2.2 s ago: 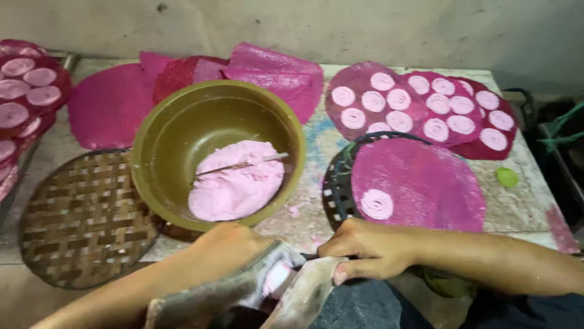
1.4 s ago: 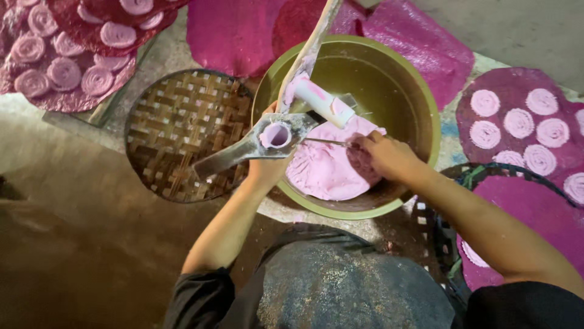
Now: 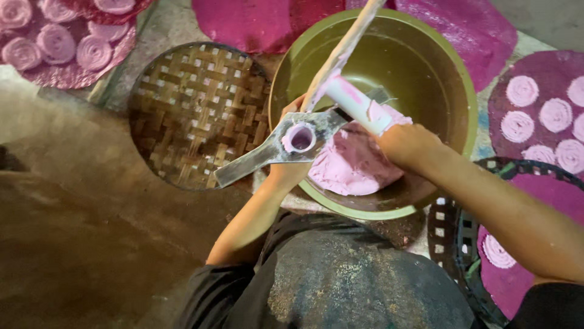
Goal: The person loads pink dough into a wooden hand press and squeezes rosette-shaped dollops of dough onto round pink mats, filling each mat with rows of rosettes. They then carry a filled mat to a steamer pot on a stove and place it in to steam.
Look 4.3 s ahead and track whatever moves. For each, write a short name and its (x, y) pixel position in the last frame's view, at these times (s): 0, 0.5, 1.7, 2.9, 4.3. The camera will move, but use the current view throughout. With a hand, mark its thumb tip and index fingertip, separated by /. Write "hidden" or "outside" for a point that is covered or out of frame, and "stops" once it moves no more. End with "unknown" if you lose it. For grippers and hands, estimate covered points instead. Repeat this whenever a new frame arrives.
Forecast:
wooden hand press: (303, 128) (304, 116) (388, 146) (334, 84) (381, 173)
thin dough spatula: hidden hidden (402, 148) (356, 136) (335, 111)
left hand: (328, 133)/(308, 99) (328, 124)/(310, 90) (388, 170)/(395, 131) (344, 104)/(341, 72) (375, 194)/(397, 155)
right hand: (375, 143)/(382, 139) (369, 203)/(342, 184) (465, 196)/(442, 179) (390, 173)/(386, 142) (415, 200)/(435, 184)

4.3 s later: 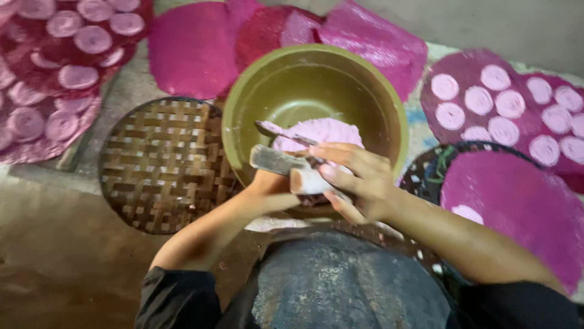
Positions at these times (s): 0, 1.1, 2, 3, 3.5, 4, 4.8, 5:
wooden hand press: (301, 172) outside outside (582, 202) (580, 205) (570, 209) (579, 189) (563, 186)
round pink mat: (511, 210) outside (556, 212) stops
round black plastic tray: (488, 212) (554, 242) (527, 217) stops
left hand: (312, 195)/(320, 157) (531, 203)/(510, 178) (551, 177)/(557, 166) (519, 135)/(534, 142) (517, 137)/(533, 145) (506, 138)/(522, 147) (520, 174)/(536, 166) (504, 186)/(517, 165)
right hand: (327, 185)/(318, 163) outside outside/(581, 269) outside outside outside outside outside/(569, 225)

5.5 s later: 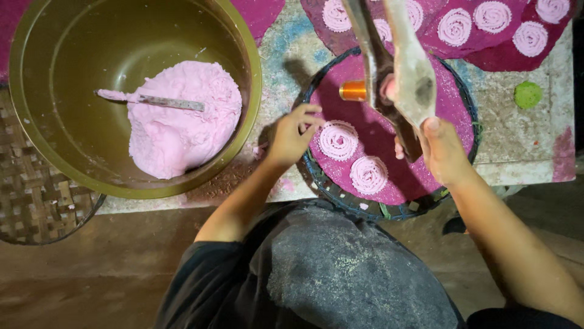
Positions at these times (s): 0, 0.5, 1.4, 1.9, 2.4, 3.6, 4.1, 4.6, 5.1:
wooden hand press: (394, 89) (458, 120) (486, 131) (391, 134) (359, 103) (379, 82) (380, 84) (368, 101) (401, 81)
round pink mat: (391, 128) (391, 128) (382, 124) (388, 116) stops
left hand: (322, 124)/(323, 113) (314, 144)/(322, 137) (329, 94)/(317, 71) (314, 86)/(342, 64) (278, 20)/(303, 45) (288, 1)/(316, 23) (294, 7)/(320, 26) (286, 28)/(307, 46) (358, 49)/(382, 59)
right hand: (435, 120)/(398, 121) (490, 170)/(436, 138) (522, 188)/(460, 155) (435, 157)/(400, 173) (389, 122)/(393, 148) (411, 103)/(416, 136) (414, 103)/(420, 134) (405, 116)/(408, 150) (433, 106)/(428, 132)

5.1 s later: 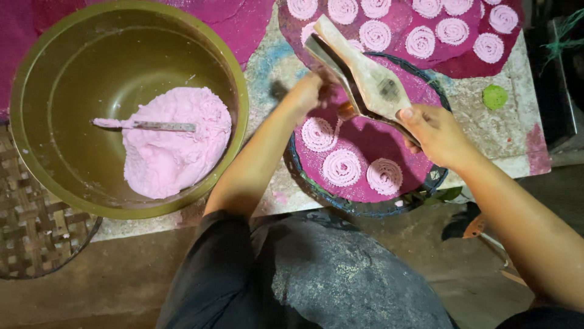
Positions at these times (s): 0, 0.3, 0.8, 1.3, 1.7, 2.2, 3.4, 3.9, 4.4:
wooden hand press: (374, 90) (376, 84) (404, 106) (405, 139) (399, 299) (201, 205) (7, 146) outside (62, 150)
thin dough spatula: (146, 125) (146, 125) (146, 125) (146, 125) (146, 125) (146, 125) (123, 90) (177, 146) (108, 147)
left hand: (333, 65)/(356, 72) (344, 107)/(352, 85) (317, 117)/(319, 111) (360, 164)/(377, 150) (379, 309)/(390, 275) (141, 220)/(167, 203) (33, 144)/outside (9, 149)/outside (83, 158)/(58, 130)
right hand: (405, 109)/(404, 134) (400, 103)/(395, 124) (433, 133)/(402, 143) (442, 202)/(432, 176) (467, 323)/(455, 273) (307, 173)/(296, 172) (97, 131)/(101, 130) (154, 153)/(154, 149) (86, 164)/(74, 156)

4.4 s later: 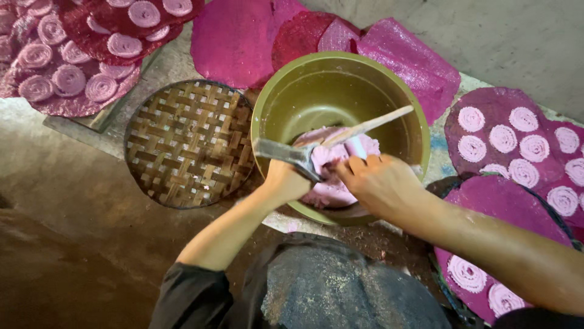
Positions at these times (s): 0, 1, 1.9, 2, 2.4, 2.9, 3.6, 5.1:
wooden hand press: (319, 154) (325, 146) (286, 109) (302, 110) (264, 82) (389, 189) (423, 211) outside
thin dough spatula: (336, 165) (339, 158) (357, 131) (333, 138) (309, 154) (303, 160) (295, 169) (295, 169)
left hand: (330, 168)/(328, 139) (331, 163)/(332, 133) (302, 117)/(289, 96) (307, 120)/(296, 99) (279, 97)/(273, 81) (366, 208)/(364, 184) (420, 222)/(422, 197) (554, 250)/outside
right hand: (353, 179)/(348, 169) (358, 170)/(354, 158) (373, 148)/(372, 129) (345, 157)/(343, 136) (342, 184)/(332, 168) (463, 186)/(477, 123) (450, 257)/(477, 191) outside

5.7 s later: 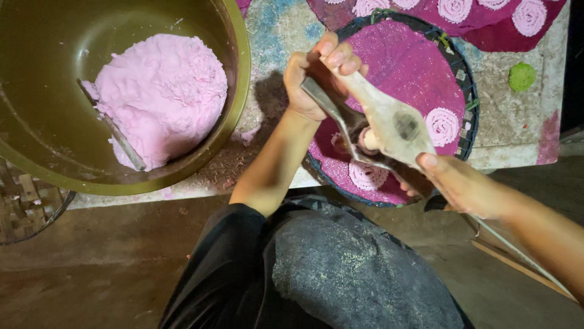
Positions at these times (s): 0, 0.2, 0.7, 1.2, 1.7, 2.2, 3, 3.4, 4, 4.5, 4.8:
wooden hand press: (388, 133) (393, 117) (392, 111) (391, 106) (410, 111) (402, 125) (446, 121) (486, 136) (501, 162) (495, 157) (494, 153)
left hand: (310, 58)/(322, 54) (301, 35)/(327, 36) (302, 20)/(326, 24) (304, 11)/(329, 19) (324, 16)/(347, 25) (314, 35)/(335, 43) (371, 136)/(380, 127) (387, 140)/(397, 135) (355, 105)/(360, 97) (329, 129)/(331, 122) (323, 136)/(325, 129)
right hand: (429, 156)/(409, 182) (434, 146)/(404, 165) (436, 145)/(404, 161) (431, 138)/(408, 158) (446, 134)/(428, 158) (444, 152)/(425, 185) (494, 165)/(439, 169) (529, 188)/(466, 171) (537, 219)/(461, 171) (523, 210)/(449, 175) (521, 206)/(447, 172)

